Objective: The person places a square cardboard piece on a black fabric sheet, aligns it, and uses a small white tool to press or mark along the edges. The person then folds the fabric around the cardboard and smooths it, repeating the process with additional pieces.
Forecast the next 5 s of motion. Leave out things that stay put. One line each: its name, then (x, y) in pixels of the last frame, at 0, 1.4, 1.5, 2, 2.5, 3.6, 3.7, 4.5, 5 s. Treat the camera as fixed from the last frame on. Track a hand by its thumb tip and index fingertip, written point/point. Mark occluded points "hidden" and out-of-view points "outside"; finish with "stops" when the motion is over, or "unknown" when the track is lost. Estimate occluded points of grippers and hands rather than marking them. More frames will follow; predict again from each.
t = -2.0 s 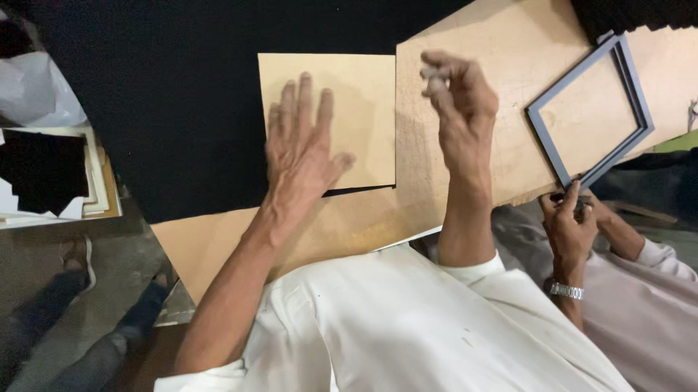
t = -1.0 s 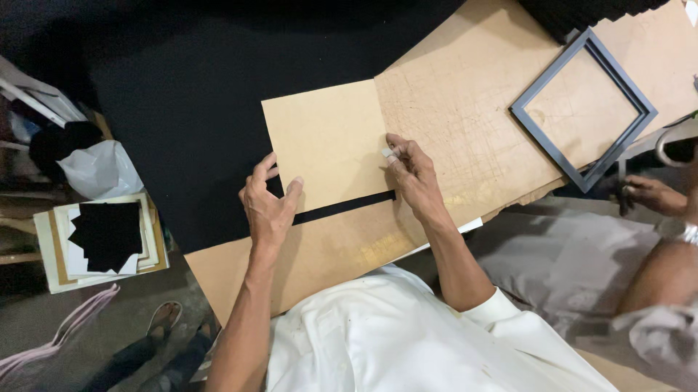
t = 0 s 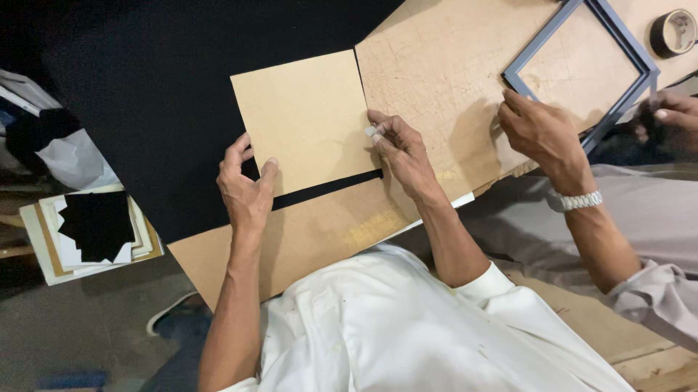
small white blade: (371, 131) (389, 120) (414, 110) (250, 40) (228, 46) hidden hidden hidden (215, 73)
left hand: (274, 163)/(249, 136) (274, 156)/(243, 135) (285, 150)/(257, 121) (347, 147)/(310, 71) (326, 125)/(302, 67) (330, 135)/(294, 62) (333, 137)/(298, 60) (294, 132)/(312, 73) (289, 132)/(301, 82)
right hand: (376, 137)/(377, 138) (393, 128)/(393, 128) (409, 109)/(412, 103) (263, 42)/(260, 39) (245, 45)/(230, 40) (306, 41)/(300, 36) (339, 32)/(339, 27) (236, 222)/(211, 209) (230, 82)/(229, 71)

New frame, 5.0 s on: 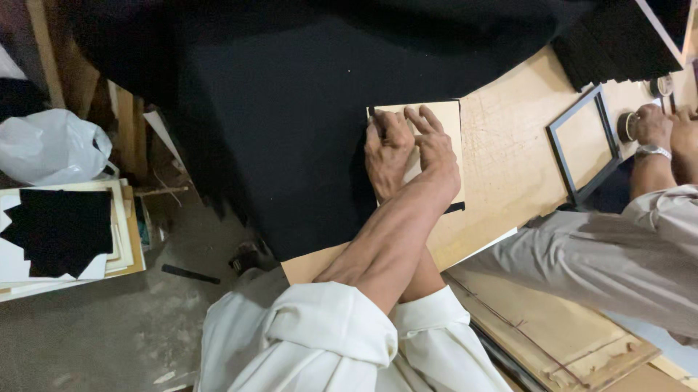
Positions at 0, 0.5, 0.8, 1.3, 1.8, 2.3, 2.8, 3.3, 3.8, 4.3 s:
small white blade: (369, 112) hidden hidden hidden hidden hidden (467, 229) (484, 179) stops
large black fabric sheet: (322, 76) (322, 76) (322, 76) (322, 76) (322, 76) (322, 76) (322, 76) (354, 96) (382, 91) (382, 91)
left hand: (396, 168)/(416, 127) (404, 172)/(420, 135) (414, 161)/(427, 123) (419, 185)/(427, 125) (419, 184)/(425, 125) (418, 192)/(422, 132) (387, 192)/(378, 168) (363, 199)/(361, 199) (332, 188)/(320, 182) (390, 191)/(373, 175)
right hand: (381, 123)/(384, 113) (380, 119)/(384, 119) (366, 125)/(370, 130) (353, 131)/(358, 142) (349, 207)/(357, 192) (390, 258)/(392, 250) (464, 235)/(466, 224) (476, 176)/(486, 162) (440, 192)/(457, 176) (459, 178)/(461, 169)

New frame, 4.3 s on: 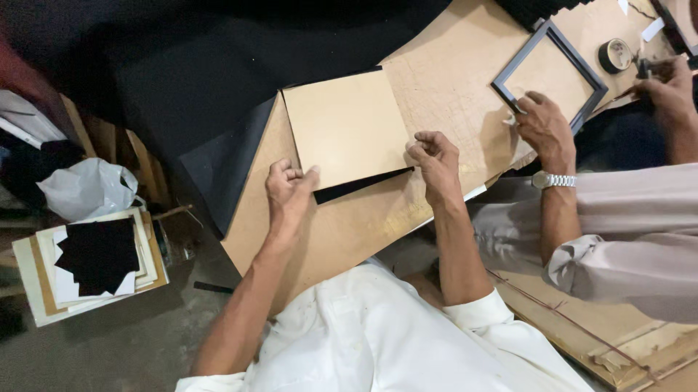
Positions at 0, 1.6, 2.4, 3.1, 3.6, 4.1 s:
square tan cardboard piece: (348, 128) (271, 185) (288, 186) (366, 163) stops
large black fabric sheet: (234, 60) (234, 60) (234, 60) (253, 1) (248, 16) (239, 37)
left hand: (317, 170)/(303, 158) (251, 237)/(246, 229) (261, 246)/(259, 234) (271, 172)/(251, 172) (374, 102)/(361, 116) (353, 132)/(351, 131)
right hand: (410, 147)/(414, 137) outside (435, 12)/(449, 21) outside outside outside

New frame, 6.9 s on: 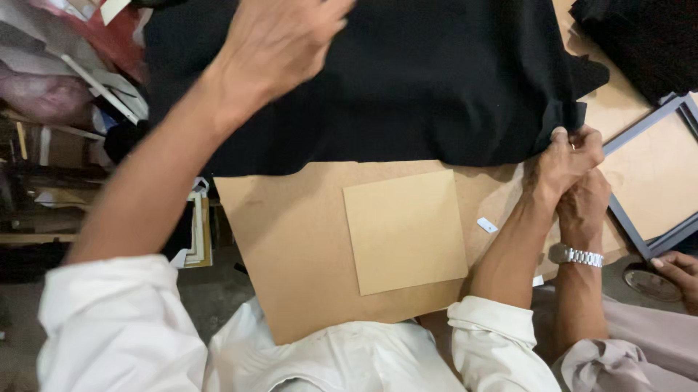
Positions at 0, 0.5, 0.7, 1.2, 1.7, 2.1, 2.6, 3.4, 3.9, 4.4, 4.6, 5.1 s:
square tan cardboard piece: (405, 231) (405, 231) (405, 231) (405, 231) (405, 231) (405, 231) (405, 231) (388, 245) (307, 163) (309, 169) stops
large black fabric sheet: (404, 76) (355, 90) (357, 91) (372, 87) (397, 98) (396, 98) (353, 172) stops
left hand: (290, 41)/(290, 23) (187, 131)/(191, 141) (184, 141)/(194, 147) (240, 175)/(222, 172) (266, 191)/(252, 177) (250, 58)/(244, 51) (364, 285)/(346, 248) (314, 285)/(317, 265) (266, 197)/(264, 190) (266, 205)/(265, 210) (267, 205)/(266, 208) (267, 202)/(266, 199)
right hand: (562, 130)/(570, 130) (593, 86)/(614, 82) (606, 59)/(630, 54) (608, 71)/(628, 68) (645, 10)/(682, 1) (350, 164)/(365, 128) (468, 244)/(488, 225) (446, 269)/(458, 253) (358, 170)/(360, 151) (362, 189)/(366, 170) stops

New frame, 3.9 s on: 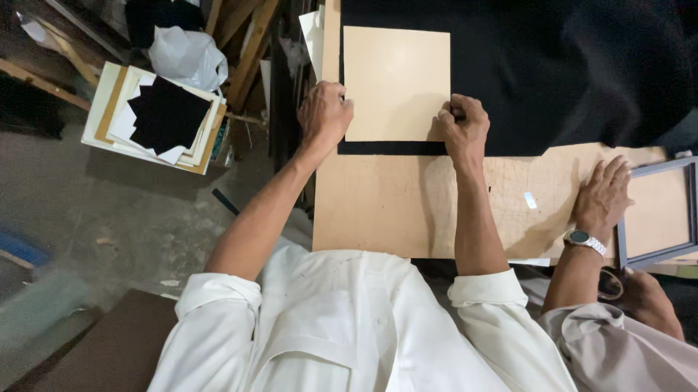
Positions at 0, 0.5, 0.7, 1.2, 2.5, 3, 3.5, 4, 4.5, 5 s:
small white blade: (530, 200) (530, 200) (530, 200) (530, 200) hidden (526, 197) (544, 156) (363, 22) (348, 30) hidden
left hand: (345, 100)/(343, 94) (340, 108)/(337, 113) (341, 109)/(340, 111) (343, 106)/(343, 103) (333, 104)/(333, 94) (402, 116)/(398, 80) (412, 126)/(405, 61) (419, 113)/(399, 54) (417, 115)/(397, 67) (421, 120)/(395, 65)
right hand: (443, 108)/(451, 92) (438, 128)/(449, 111) (440, 129)/(451, 112) (439, 128)/(450, 111) (513, 146)/(525, 135) (524, 201)/(530, 198) (535, 164)/(544, 159) (377, 29)/(372, 23) (361, 38)/(352, 30) (361, 39)/(351, 38)

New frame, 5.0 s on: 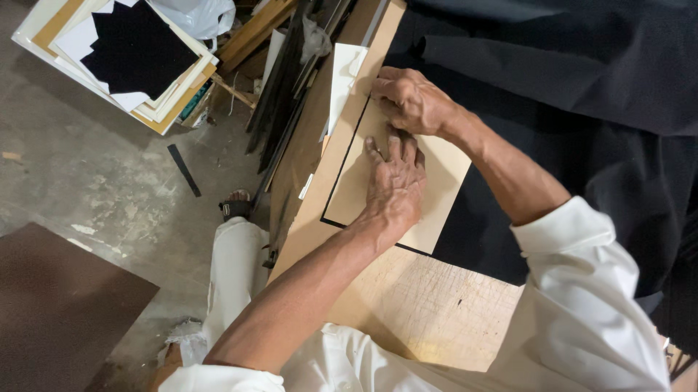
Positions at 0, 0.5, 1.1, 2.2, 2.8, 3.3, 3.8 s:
small white blade: hidden hidden hidden (475, 153) (443, 231) (419, 290) hidden
left hand: (415, 214)/(410, 144) (410, 211)/(407, 143) (412, 222)/(405, 138) (402, 238)/(447, 161) (399, 237)/(444, 160) (398, 234)/(436, 159) (350, 211)/(328, 167)
right hand: (384, 101)/(375, 94) (410, 116)/(417, 118) (491, 154)/(489, 154) (470, 158)/(474, 155) (449, 204)/(454, 205) (417, 302)/(420, 294) (408, 223)/(433, 216)

